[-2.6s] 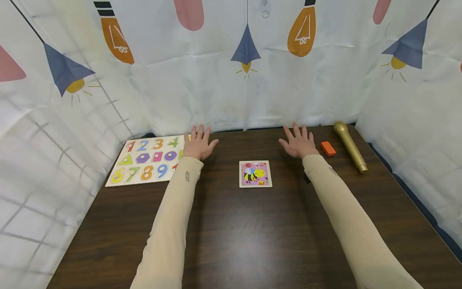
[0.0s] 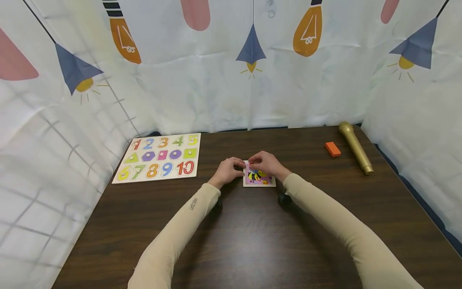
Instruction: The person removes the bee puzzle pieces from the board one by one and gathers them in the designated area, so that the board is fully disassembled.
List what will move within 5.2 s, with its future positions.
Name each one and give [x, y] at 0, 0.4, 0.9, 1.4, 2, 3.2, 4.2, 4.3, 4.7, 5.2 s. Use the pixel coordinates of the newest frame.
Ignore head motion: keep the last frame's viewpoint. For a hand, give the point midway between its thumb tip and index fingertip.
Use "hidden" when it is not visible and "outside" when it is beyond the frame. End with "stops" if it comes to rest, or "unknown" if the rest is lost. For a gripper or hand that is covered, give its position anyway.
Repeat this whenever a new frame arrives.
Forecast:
pink corner puzzle piece with red patch: [248, 165] [247, 165] [247, 165] [248, 166] [248, 165] [249, 165] [253, 158] [255, 156] [273, 147] [280, 149]
right hand: [242, 165] [241, 165] [242, 166] [242, 166] [242, 165] [244, 166] [249, 158] [251, 156] [270, 147] [277, 149]

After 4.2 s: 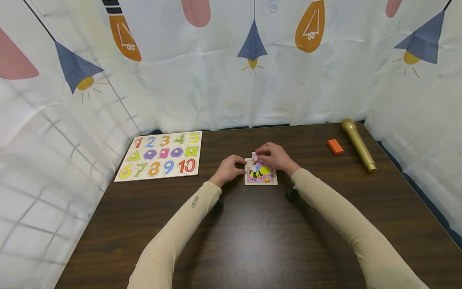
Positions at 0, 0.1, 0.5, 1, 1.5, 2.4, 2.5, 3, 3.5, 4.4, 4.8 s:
pink corner puzzle piece with red patch: [254, 157] [256, 154] [275, 145] [281, 147] stops
right hand: [251, 156] [253, 154] [272, 145] [279, 147] [278, 147] [278, 147] [278, 147] [278, 147] [275, 144] [250, 164] [249, 166]

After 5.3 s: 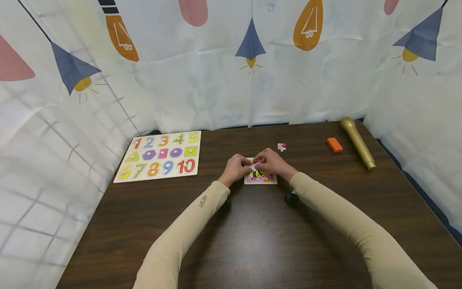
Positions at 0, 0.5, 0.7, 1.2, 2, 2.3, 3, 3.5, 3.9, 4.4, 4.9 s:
pink edge puzzle piece with red tab: [258, 163] [258, 163] [258, 162] [259, 161] [259, 161] [259, 161] [259, 160] [267, 152] [287, 144] [294, 146] [293, 148]
right hand: [248, 166] [248, 166] [248, 165] [249, 165] [249, 165] [249, 165] [250, 164] [260, 154] [280, 145] [288, 146] [288, 147]

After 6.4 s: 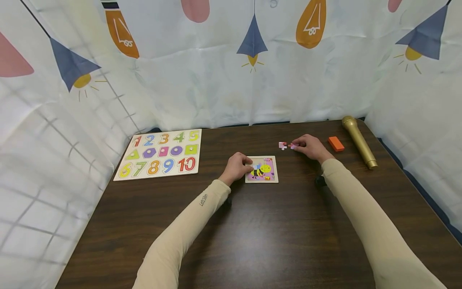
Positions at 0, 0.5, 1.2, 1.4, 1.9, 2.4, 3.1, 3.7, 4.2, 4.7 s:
left hand: [246, 167] [246, 167] [251, 164] [254, 165] stops
right hand: [289, 146] [289, 145] [269, 154] [262, 161] [260, 165] stops

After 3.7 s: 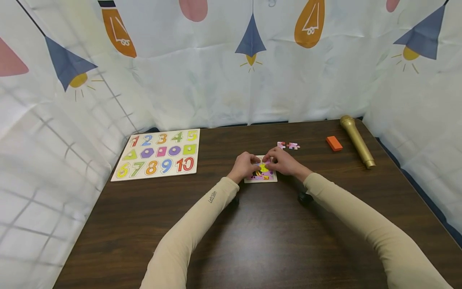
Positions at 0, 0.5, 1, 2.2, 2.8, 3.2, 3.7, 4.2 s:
pink corner puzzle piece with magenta marking: [267, 161] [267, 160] [268, 160] [270, 159] [295, 144] [308, 145] stops
right hand: [259, 165] [259, 165] [259, 164] [262, 162] [289, 147] [303, 147] stops

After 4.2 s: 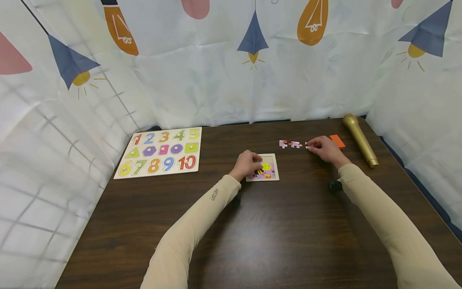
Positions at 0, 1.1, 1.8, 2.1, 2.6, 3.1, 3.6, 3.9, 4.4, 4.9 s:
left hand: [256, 164] [256, 164] [249, 162] [242, 164] stops
right hand: [303, 147] [303, 147] [298, 144] [273, 150] [246, 165] [245, 168] stops

